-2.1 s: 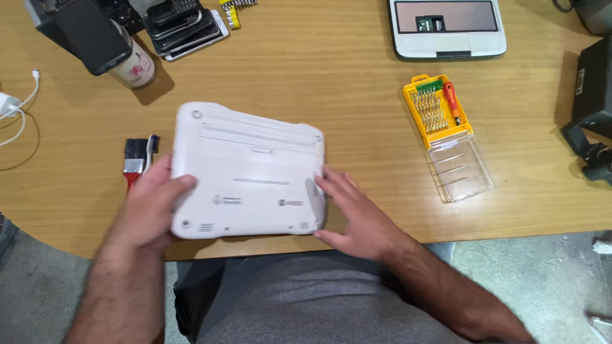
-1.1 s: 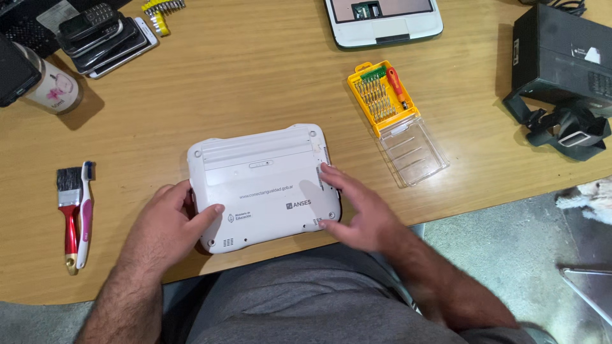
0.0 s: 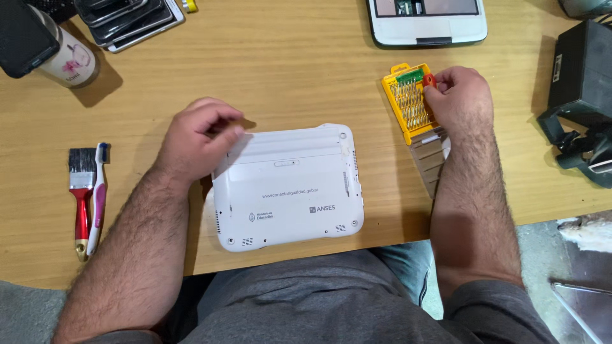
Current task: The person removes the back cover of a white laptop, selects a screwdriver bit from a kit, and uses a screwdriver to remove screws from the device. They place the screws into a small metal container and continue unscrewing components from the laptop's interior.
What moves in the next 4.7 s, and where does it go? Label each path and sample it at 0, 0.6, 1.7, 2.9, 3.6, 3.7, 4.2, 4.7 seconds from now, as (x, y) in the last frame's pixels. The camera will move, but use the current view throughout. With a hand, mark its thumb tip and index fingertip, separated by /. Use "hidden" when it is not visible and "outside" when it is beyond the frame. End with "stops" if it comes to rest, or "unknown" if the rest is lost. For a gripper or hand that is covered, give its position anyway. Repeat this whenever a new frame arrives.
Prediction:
laptop battery: (283, 145) (285, 144) (283, 145) (282, 128) (228, 92) (221, 87) (245, 62) (252, 75)
red and orange screwdriver: (430, 82) (432, 95) stops
left hand: (239, 126)/(241, 114) (266, 155)/(268, 137) (268, 163)/(272, 139) (250, 138)/(248, 121) (190, 98)/(186, 89) (181, 95)/(178, 87) (205, 62)/(205, 52) (223, 95)/(212, 72)
right hand: (424, 93)/(433, 86) (301, 172)/(301, 147) (300, 161)/(291, 128) (317, 133)/(317, 111) (324, 127)/(324, 100) (321, 131)/(320, 109) (322, 134)/(321, 118) (322, 139)/(320, 123)

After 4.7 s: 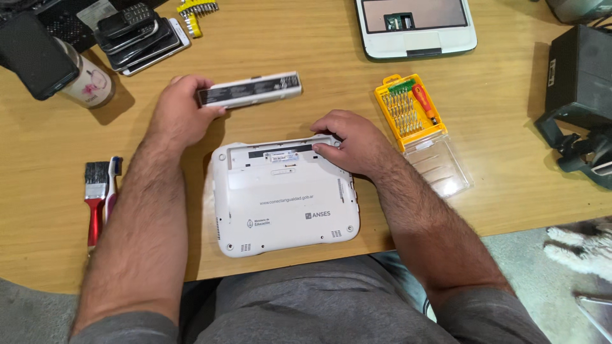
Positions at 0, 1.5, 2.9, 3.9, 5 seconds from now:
laptop battery: (250, 91) (233, 106) stops
red and orange screwdriver: (424, 102) (450, 72) (382, 118) (319, 189) (356, 147)
yellow bit case with clear lid: (420, 134) (420, 134) (364, 157) (310, 200) (311, 196)
left hand: (223, 110)/(213, 90) (236, 132)/(235, 130) (244, 136)/(240, 127) (265, 167)/(265, 161) (268, 181)/(274, 183)
right hand: (316, 147)/(313, 132) (443, 85)/(452, 77) (376, 133)/(369, 117) (310, 187)/(302, 186) (331, 144)/(333, 144)

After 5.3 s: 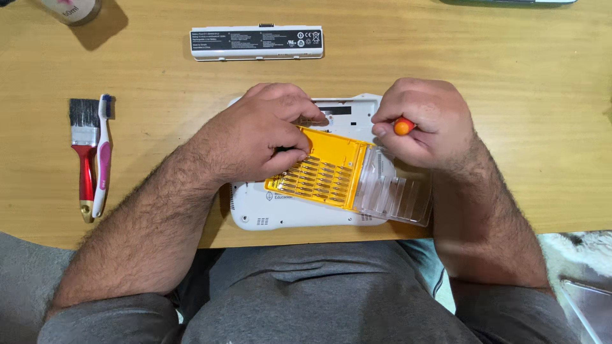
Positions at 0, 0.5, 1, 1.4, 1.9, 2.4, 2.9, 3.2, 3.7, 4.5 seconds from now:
red and orange screwdriver: (403, 127) (398, 127) (402, 131) (382, 167) (404, 161) (391, 119) (388, 114) stops
small metal screwdriver bit: hidden hidden (315, 153) (337, 151) (357, 131) (372, 116) stops
left hand: (307, 153)/(306, 155) (306, 151)/(302, 158) (304, 144)/(302, 151) (327, 141)/(325, 143) (330, 151)/(334, 143) (304, 173)/(319, 111) (307, 152)/(312, 117) (306, 144)/(311, 120) (306, 144)/(310, 123) (299, 192)/(312, 128)
right hand: (371, 120)/(377, 125) (367, 121)/(374, 125) (372, 126)/(373, 126) (347, 160)/(351, 147) (360, 152)/(364, 145) (387, 120)/(379, 112) (388, 116)/(380, 113) (385, 116)/(380, 111) (389, 122)/(377, 113) (387, 115)/(370, 115)

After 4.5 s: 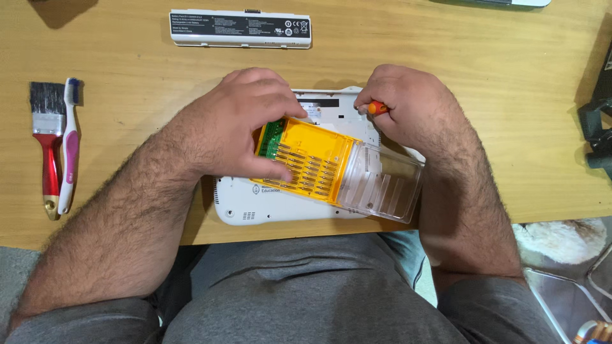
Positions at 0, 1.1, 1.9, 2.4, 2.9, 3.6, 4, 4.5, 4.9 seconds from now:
red and orange screwdriver: (377, 108) (447, 170) (544, 177) (552, 155) (500, 139) (390, 112) (370, 118) (366, 122) (362, 115)
yellow bit case with clear lid: (334, 168) (367, 166) (474, 158) (500, 126) (524, 131) stops
small metal screwdriver bit: (361, 109) hidden hidden hidden hidden (312, 129) stops
left hand: (290, 185)/(303, 120) (284, 197)/(310, 87) (282, 193)/(311, 96) (286, 189)/(312, 100) (311, 167)/(322, 119) (310, 135)/(307, 136) (311, 134)/(306, 137) (306, 133)/(303, 138) (307, 130)/(304, 131)
right hand: (376, 109)/(359, 109) (418, 178)/(420, 178) (510, 176)/(511, 178) (533, 154)/(532, 157) (482, 137)/(470, 129) (419, 117)/(367, 92) (370, 122)/(353, 113) (348, 128)/(348, 121) (340, 131)/(343, 112)

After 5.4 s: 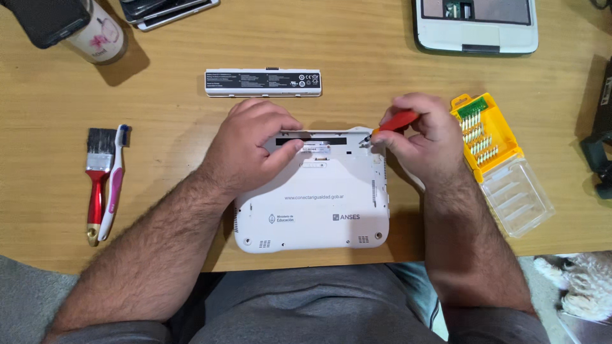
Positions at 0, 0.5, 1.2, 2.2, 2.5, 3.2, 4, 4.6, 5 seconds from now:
red and orange screwdriver: (393, 125) (381, 133) (380, 139) (378, 135) (378, 137) (381, 130) (379, 138) stops
right hand: (377, 133)/(400, 96) (364, 138)/(366, 117) (365, 142)/(365, 126) (388, 127)/(374, 124) (371, 140)/(369, 124) (384, 122)/(383, 113) (381, 131)/(380, 121) stops

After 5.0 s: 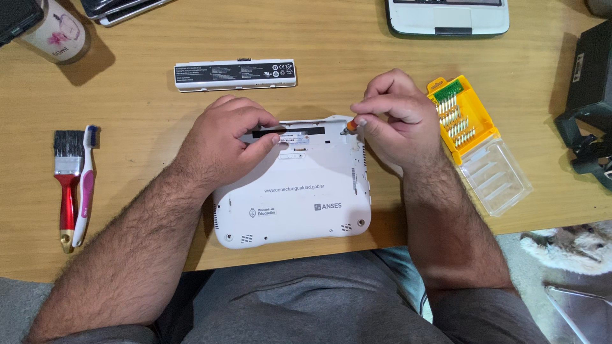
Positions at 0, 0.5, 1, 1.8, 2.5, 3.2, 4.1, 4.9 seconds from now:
red and orange screwdriver: (356, 123) (357, 116) (356, 117) (338, 126) (341, 135) (311, 166) (309, 175) (310, 175)
small metal screwdriver bit: (342, 133) (342, 133) (341, 133) (300, 145) (315, 158) (274, 176) (273, 183) (274, 183)
black smartphone: (14, 17) (14, 17) (14, 17) (14, 17) (14, 17) (14, 17) outside outside
left hand: (278, 134)/(276, 126) (277, 135)/(277, 127) (277, 135)/(277, 126) (297, 156)/(293, 134) (286, 143)/(286, 139) (145, 63)/(150, 67) outside outside
right hand: (353, 117)/(352, 108) (355, 112)/(349, 100) (356, 111)/(348, 99) (355, 118)/(357, 110) (356, 122)/(358, 113) (319, 167)/(313, 157) (311, 185)/(304, 170) (313, 181)/(307, 168)

